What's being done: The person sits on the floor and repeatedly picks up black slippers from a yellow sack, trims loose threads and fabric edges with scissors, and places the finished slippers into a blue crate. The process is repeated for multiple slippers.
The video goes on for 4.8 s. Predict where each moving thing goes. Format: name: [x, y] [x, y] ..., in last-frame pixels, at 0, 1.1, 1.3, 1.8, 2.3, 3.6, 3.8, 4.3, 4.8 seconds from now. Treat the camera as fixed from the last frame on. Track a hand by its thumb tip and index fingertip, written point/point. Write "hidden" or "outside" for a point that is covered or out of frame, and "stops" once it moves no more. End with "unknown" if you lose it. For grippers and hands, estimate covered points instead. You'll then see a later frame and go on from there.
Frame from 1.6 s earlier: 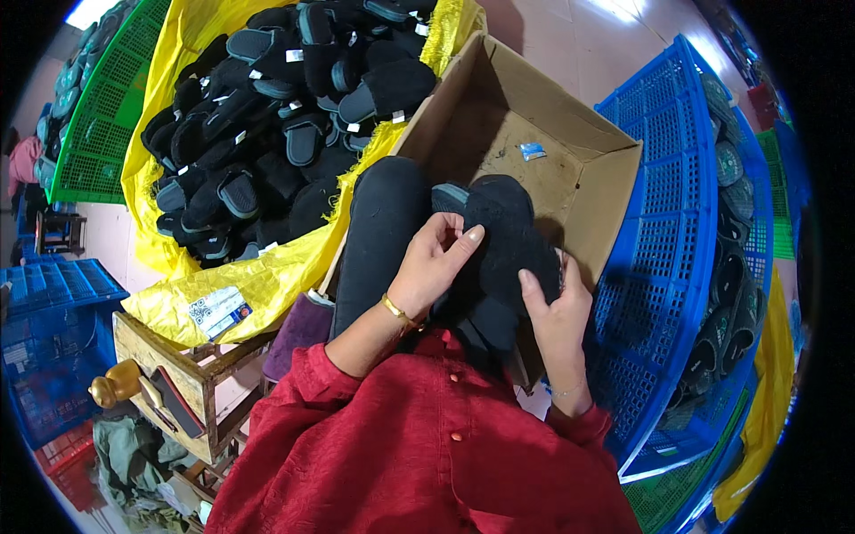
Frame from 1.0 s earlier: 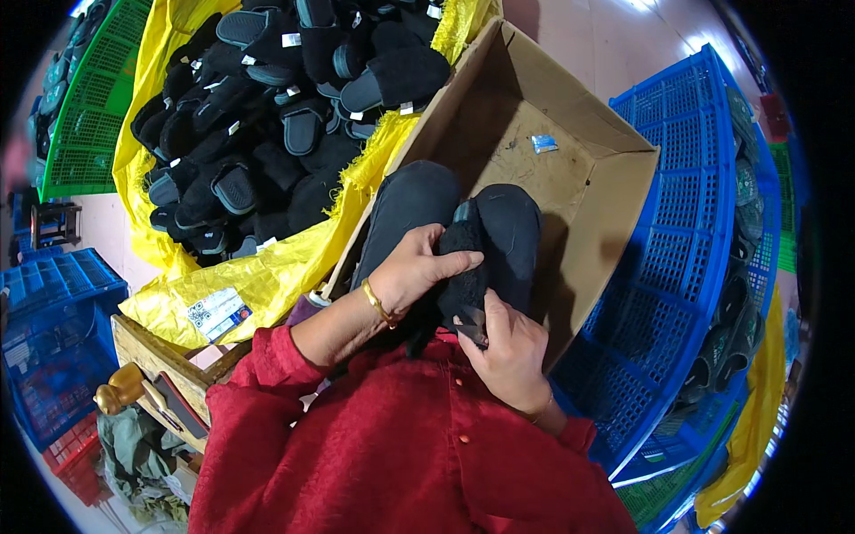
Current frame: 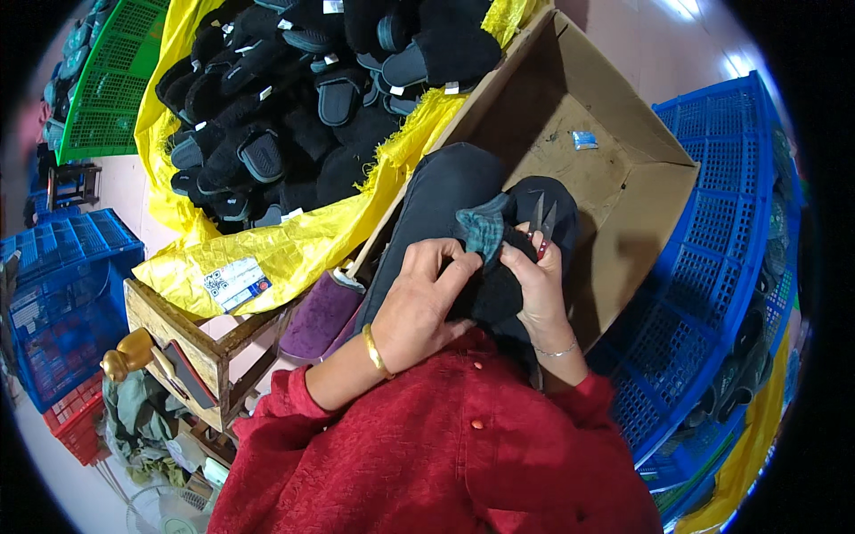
green plaid slipper with black lining: [486, 260] [499, 276] [503, 274] [505, 278] [479, 270] [511, 269] [502, 250] [482, 225] [485, 249]
small thread scissors: [541, 227] [565, 276] [552, 268] hidden hidden [557, 270] [541, 264] [509, 212] [535, 253]
left hand: [462, 312]/[479, 258] [467, 317]/[468, 277] [472, 318]/[476, 280] [475, 309]/[469, 287] [454, 319]/[438, 297] [496, 286]/[480, 246] [482, 280]/[472, 245] [485, 266]/[472, 236] [474, 303]/[456, 272]
right hand: [497, 247]/[503, 245] [518, 267]/[525, 266] [510, 278]/[526, 260] [503, 324]/[499, 290] [469, 296]/[472, 262] [521, 283]/[525, 263] [509, 276]/[511, 257] [474, 241]/[464, 213] [509, 284]/[504, 262]

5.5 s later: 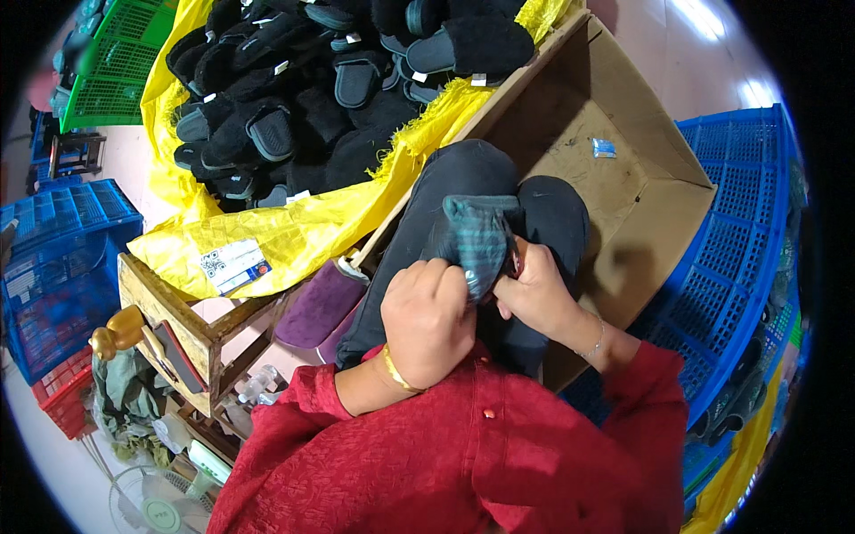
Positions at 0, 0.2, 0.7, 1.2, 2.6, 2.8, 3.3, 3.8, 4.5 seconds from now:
green plaid slipper with black lining: [478, 244] [479, 247] [485, 247] [504, 326] [519, 291] [523, 300] [530, 272] [520, 252] [524, 298]
small thread scissors: [513, 254] [517, 260] hidden hidden hidden hidden [585, 227] [533, 274] [608, 264]
left hand: [465, 299]/[456, 295] [468, 316]/[458, 293] [465, 306]/[455, 253] [459, 342]/[498, 295] [490, 275]/[498, 264] [495, 289]/[514, 258] [516, 244]/[530, 212] [525, 192]/[529, 181] [517, 291]/[539, 277]
right hand: [485, 275]/[471, 251] [484, 280]/[477, 258] [537, 261]/[543, 231] [497, 357]/[531, 304] [532, 274]/[556, 264] [537, 284]/[557, 264] [551, 235]/[574, 227] [520, 265]/[534, 264] [590, 266]/[601, 242]

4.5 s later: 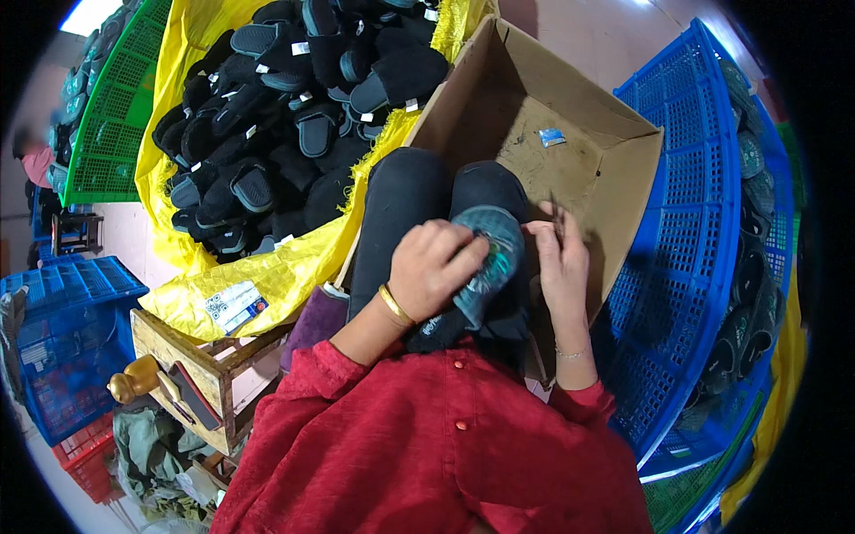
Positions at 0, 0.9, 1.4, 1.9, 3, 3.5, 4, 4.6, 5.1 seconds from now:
green plaid slipper with black lining: [478, 267] [487, 263] [476, 275] [483, 277] [473, 281] [662, 235] hidden hidden hidden
small thread scissors: [556, 220] [559, 222] [563, 227] [572, 236] hidden hidden [672, 174] hidden hidden
left hand: [472, 263]/[485, 244] [520, 275]/[549, 258] [427, 338]/[427, 320] [402, 251]/[402, 254] [391, 310]/[385, 307] [408, 273]/[401, 270] [407, 276]/[401, 272] [353, 205]/[340, 179] [341, 191]/[327, 181]
right hand: [537, 226]/[545, 204] [552, 229]/[532, 246] [549, 231]/[529, 242] [560, 237]/[540, 245] [548, 257]/[543, 265] [705, 297]/[698, 300] [649, 173]/[639, 182] [486, 228]/[495, 244] [483, 218]/[491, 223]

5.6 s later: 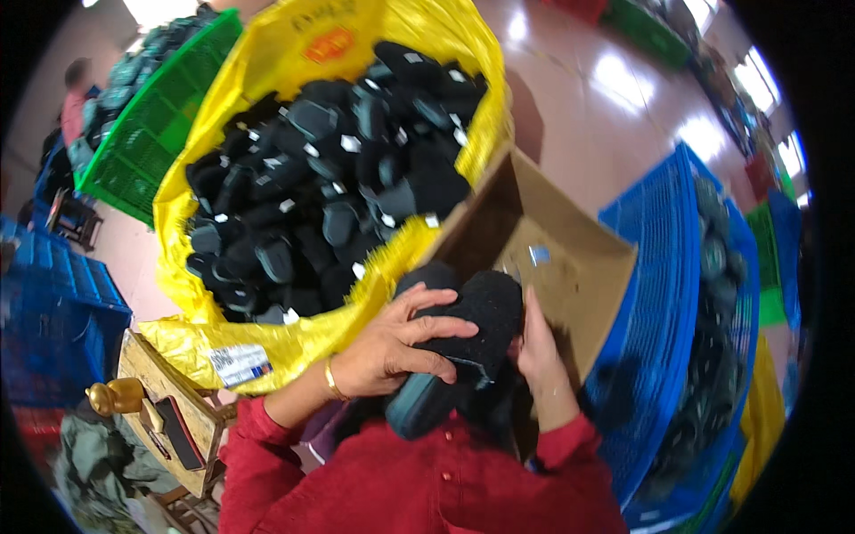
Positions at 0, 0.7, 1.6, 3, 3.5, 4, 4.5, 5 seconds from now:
green plaid slipper with black lining: [461, 347] [473, 403] [479, 402] [434, 364] [440, 361] [462, 361] [509, 347] [523, 341]
small thread scissors: hidden [522, 392] hidden [534, 341] [537, 337] [567, 338] [597, 338] [576, 356]
left hand: [418, 366]/[449, 373] [481, 393]/[485, 376] [493, 370]/[486, 371] [447, 321]/[468, 337] [456, 324]/[473, 331] [476, 326]/[498, 334] [521, 314]/[513, 312] [506, 333]/[495, 329]
right hand: [527, 293]/[502, 295] [490, 411]/[496, 385] [502, 390]/[523, 391] [517, 350]/[512, 359] [520, 331]/[520, 332] [477, 377]/[499, 356] [579, 347]/[570, 340] [547, 360]/[563, 348]

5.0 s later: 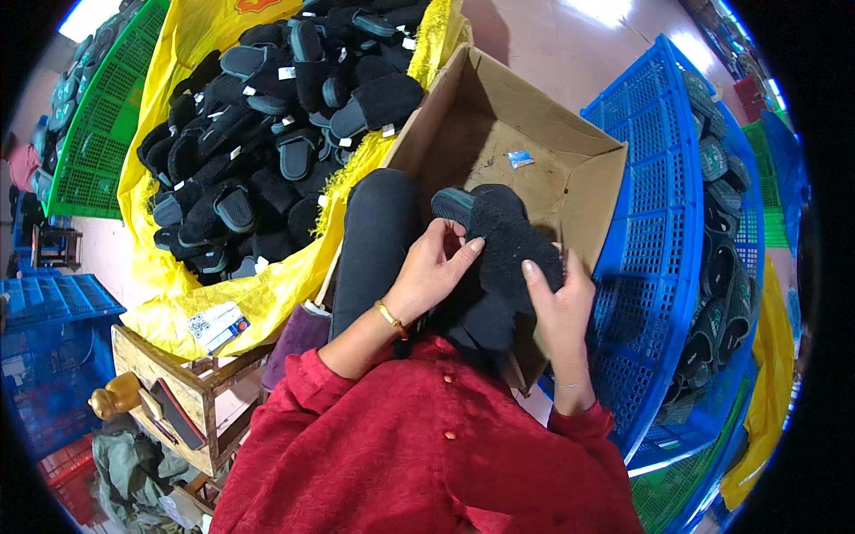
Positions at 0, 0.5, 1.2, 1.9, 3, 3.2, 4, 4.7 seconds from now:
green plaid slipper with black lining: [497, 246] [459, 269] [432, 261] [440, 264] [455, 288] [457, 271] [446, 269] [416, 267]
small thread scissors: [562, 256] [516, 252] [456, 247] [479, 238] hidden hidden hidden [451, 241]
left hand: [475, 239]/[464, 237] [451, 245]/[439, 247] [418, 272]/[417, 247] [424, 318]/[427, 266] [438, 337]/[433, 297] [443, 326]/[438, 276] [423, 315]/[413, 288] [409, 305]/[394, 302]
right hand: [528, 264]/[547, 249] [458, 302]/[484, 267] [432, 270]/[437, 255] [445, 264]/[448, 253] [471, 318]/[473, 289] [472, 296]/[464, 278] [446, 298]/[445, 273] [412, 285]/[414, 258]

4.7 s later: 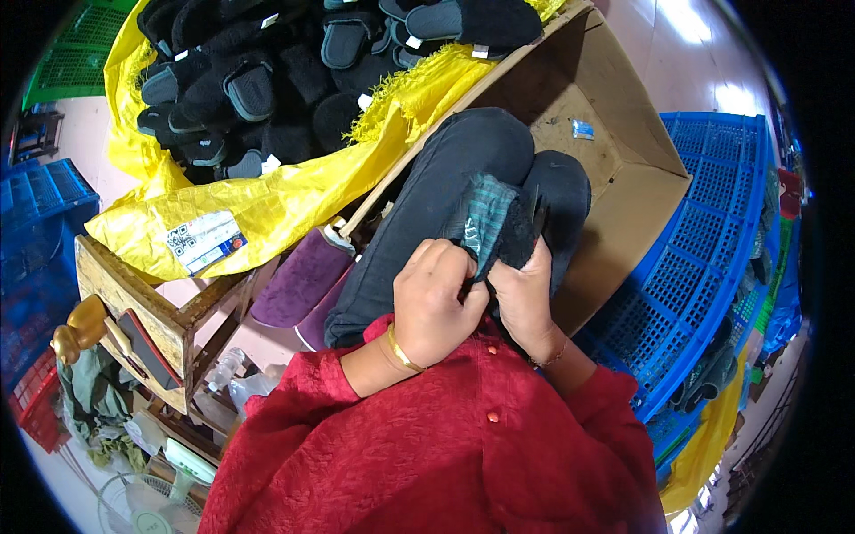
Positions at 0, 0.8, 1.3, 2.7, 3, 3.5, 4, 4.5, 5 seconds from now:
green plaid slipper with black lining: [492, 234] [431, 181] [441, 187] [444, 173] [484, 209] [487, 244] [481, 235] [472, 253] [456, 232]
small thread scissors: [537, 216] [468, 175] [467, 172] [448, 180] [540, 196] hidden hidden hidden hidden
left hand: [472, 276]/[462, 274] [416, 232]/[393, 209] [449, 268]/[439, 251] [456, 244]/[426, 167] [441, 257]/[447, 192] [433, 272]/[480, 233] [426, 282]/[458, 227] [433, 279]/[460, 245] [407, 252]/[425, 226]
right hand: [476, 249]/[486, 217] [420, 184]/[427, 165] [426, 188]/[438, 160] [429, 189]/[434, 187] [519, 208]/[526, 189] [458, 289]/[485, 230] [449, 276]/[477, 227] [457, 280]/[483, 251] [456, 248]/[472, 238]

